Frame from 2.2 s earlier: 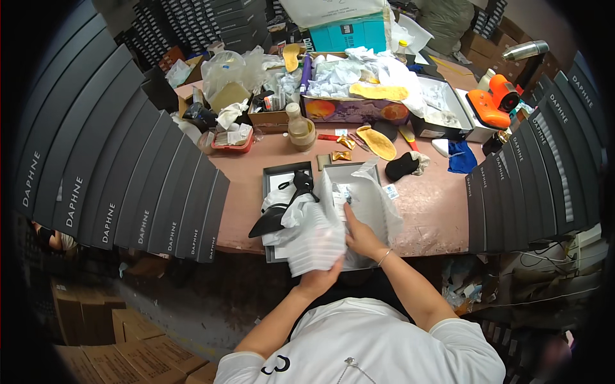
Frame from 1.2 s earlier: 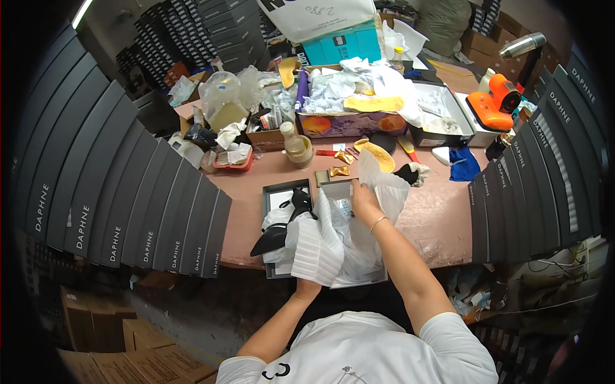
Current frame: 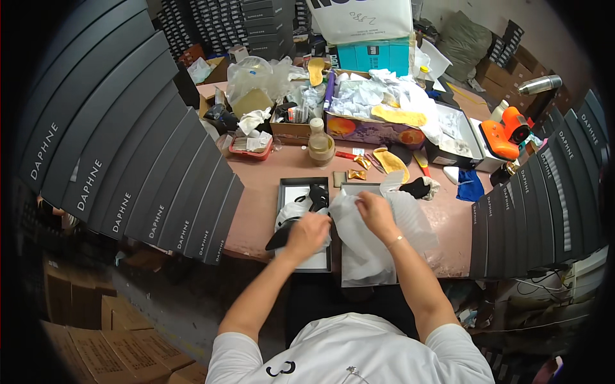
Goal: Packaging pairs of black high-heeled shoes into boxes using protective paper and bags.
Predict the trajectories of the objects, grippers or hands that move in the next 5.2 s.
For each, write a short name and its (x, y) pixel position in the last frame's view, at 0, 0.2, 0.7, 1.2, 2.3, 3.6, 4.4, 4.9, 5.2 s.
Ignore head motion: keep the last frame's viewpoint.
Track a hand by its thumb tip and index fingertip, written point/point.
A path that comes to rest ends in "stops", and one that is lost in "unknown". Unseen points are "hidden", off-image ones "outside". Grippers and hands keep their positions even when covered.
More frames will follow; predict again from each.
black high-heeled shoe: (291, 225) (291, 225) (321, 206) (290, 199) (408, 238) (347, 240) (330, 258) (340, 277) (283, 249)
thin white shoe bag: (294, 211) (294, 211) (294, 211) (294, 211) (307, 219) (299, 208) (324, 234) (342, 253) (316, 248)
left hand: (328, 227)/(327, 222) (351, 255)/(354, 237) (320, 221)/(318, 216) (296, 217)/(285, 202) (300, 206)/(307, 205) (265, 212)/(264, 202) (373, 288)/(381, 278) (380, 337)/(373, 313) (280, 285)/(280, 259)
right hand: (360, 203)/(361, 191) (386, 204)/(383, 189) (342, 243)/(327, 225) (362, 221)/(375, 202) (438, 278)/(411, 262) (381, 228)/(349, 232) (374, 254)/(355, 251) (328, 294)/(325, 284) (349, 307)/(345, 299)

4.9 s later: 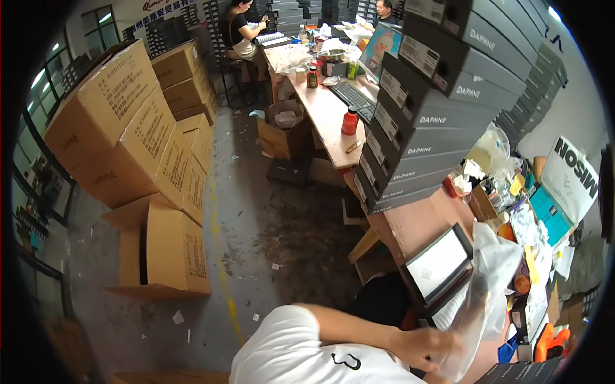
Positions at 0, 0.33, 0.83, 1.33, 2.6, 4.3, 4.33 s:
black high-heeled shoe: (478, 302) (464, 258) (452, 279) (466, 305) hidden hidden hidden
thin white shoe bag: (480, 293) (456, 278) (451, 283) (465, 305) hidden hidden hidden
translucent white wrapping paper: (493, 320) (493, 320) (493, 320) (493, 320) (466, 301) hidden hidden
dark grey shoebox base: (456, 312) (456, 312) (456, 312) (456, 312) (456, 312) (555, 298) (569, 298)
dark grey DAPHNE shoebox lid: (438, 262) (438, 262) (438, 262) (438, 262) (438, 255) (557, 283) (571, 282)
left hand: (441, 365)/(465, 342) (436, 275)/(435, 261) (443, 266)/(443, 223) (469, 307)/(458, 296) (434, 291)/(433, 284) (524, 280)/(531, 286) (534, 280)/(540, 286)
right hand: (436, 311)/(434, 304) (407, 336)/(410, 328) (429, 326)/(453, 303) (458, 318)/(467, 313) (447, 308)/(465, 294) (508, 355)/(552, 342) unknown

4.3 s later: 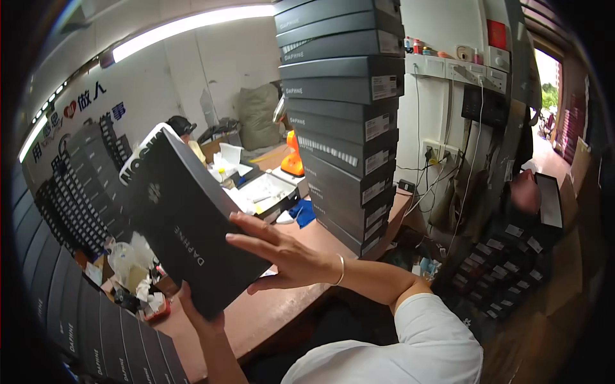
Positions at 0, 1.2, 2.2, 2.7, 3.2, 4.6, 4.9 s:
dark grey shoebox base: (195, 226) (315, 250) stops
dark grey DAPHNE shoebox lid: (185, 223) (317, 245) stops
dark grey shoebox base: hidden hidden hidden hidden (63, 177) (248, 312) (248, 312)
dark grey DAPHNE shoebox lid: hidden hidden hidden hidden (56, 162) (205, 349) (226, 343)
left hand: (182, 286)/(193, 265) outside (268, 356)/(265, 356) (265, 359)/(263, 358) (229, 342)/(216, 337) (217, 355)/(195, 349) (230, 357)/(212, 358)
right hand: (253, 294)/(230, 240) (281, 326)/(271, 322) unknown

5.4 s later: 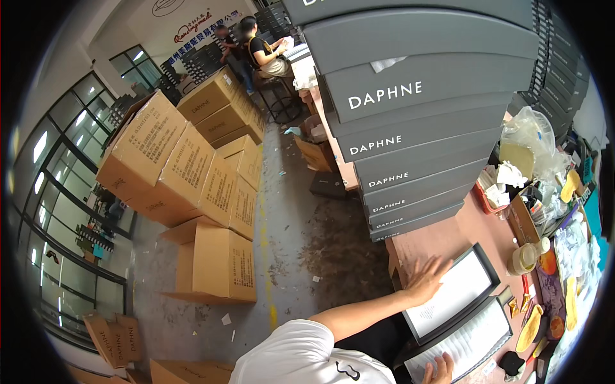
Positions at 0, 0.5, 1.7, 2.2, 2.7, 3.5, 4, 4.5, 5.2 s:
ribbed white foam sheet: (461, 343) (466, 341) (459, 323) (430, 317) stops
black high-heeled shoe: hidden hidden (444, 356) (446, 354) (456, 351) (467, 313) (495, 357) (493, 366) (418, 370)
thin white shoe bag: hidden hidden (447, 355) (448, 352) (455, 355) (428, 334) (465, 302) (463, 286) (459, 282)
white tissue stuffing wad: hidden hidden hidden hidden hidden hidden (486, 362) (486, 373) (427, 359)
left hand: (439, 287)/(451, 265) (439, 364)/(461, 346) (408, 383)/(420, 374) (451, 342)/(461, 324) (435, 356)/(453, 318) (427, 284)/(438, 302) (420, 231)/(446, 243) (462, 281)/(467, 260) (450, 330)/(449, 342)
right hand: (433, 365)/(443, 354) (450, 360)/(464, 352) (386, 329)/(389, 325) (434, 355)/(442, 351) (446, 349)/(450, 339) (411, 365)/(424, 358) outside/(481, 382) outside (456, 364)/(469, 347)

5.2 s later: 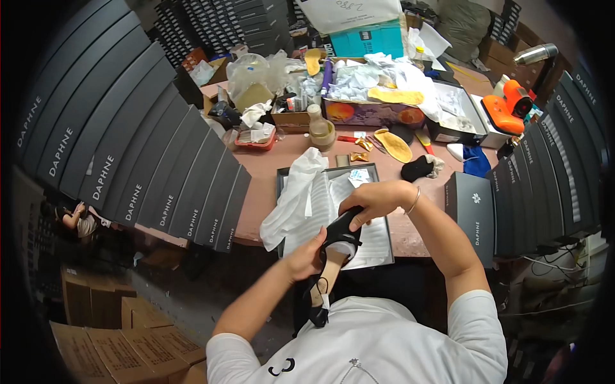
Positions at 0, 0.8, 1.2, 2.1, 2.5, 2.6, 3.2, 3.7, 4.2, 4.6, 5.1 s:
black high-heeled shoe: (333, 261) (324, 252) (337, 245) (298, 250) (325, 242) (324, 254) (324, 284) (329, 287) (329, 284) (330, 276) (319, 259)
white tissue stuffing wad: (340, 251) (340, 246) (350, 233) (361, 215) (357, 225) (357, 227) (352, 242) stops
white cardboard toe insert: hidden hidden hidden (352, 213) (352, 213) (352, 213) (352, 213) (352, 213) (352, 213) (357, 218) (332, 252)
left hand: (312, 222)/(336, 226) (304, 241)/(324, 231) (309, 233)/(327, 228) (277, 233)/(304, 228) (302, 241)/(316, 228) (294, 246)/(314, 232) (290, 242)/(300, 237) (293, 245)/(307, 240) (302, 245)/(310, 240) (298, 244)/(331, 241) (318, 254)/(318, 247)
right hand: (351, 225)/(346, 209) (330, 258)/(323, 220) (350, 245)/(352, 207) (365, 226)/(354, 216) (310, 242)/(311, 230) (302, 245)/(302, 237) (316, 297)/(304, 278) (318, 296)/(316, 288) (314, 268)/(319, 266) (367, 230)/(359, 221) (347, 269)/(337, 253)

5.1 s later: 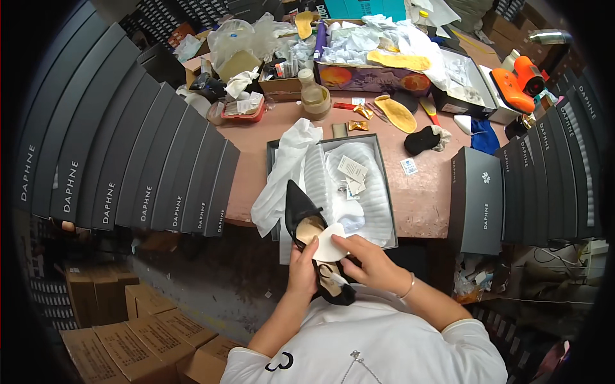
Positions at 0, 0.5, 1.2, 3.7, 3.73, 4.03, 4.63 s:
black high-heeled shoe: (315, 245) (337, 253) (329, 240) (307, 247) (312, 247) (314, 258) (323, 243)
white tissue stuffing wad: (352, 220) hidden hidden (330, 230) (315, 236) (308, 240) (316, 225)
white cardboard toe insert: (330, 244) (319, 248) hidden (295, 231) (298, 228) hidden hidden
left hand: (314, 237)/(315, 228) (323, 239)/(325, 229) (316, 235)/(327, 227) (286, 238)/(314, 235) (286, 238)/(316, 233) (295, 248)/(320, 248) (299, 233)/(334, 233)
right hand: (347, 255)/(336, 238) (330, 245)/(326, 238) (329, 245)/(326, 236) (340, 229)/(336, 220) (332, 241)/(326, 230) (322, 248)/(305, 212) (322, 239)/(322, 221)

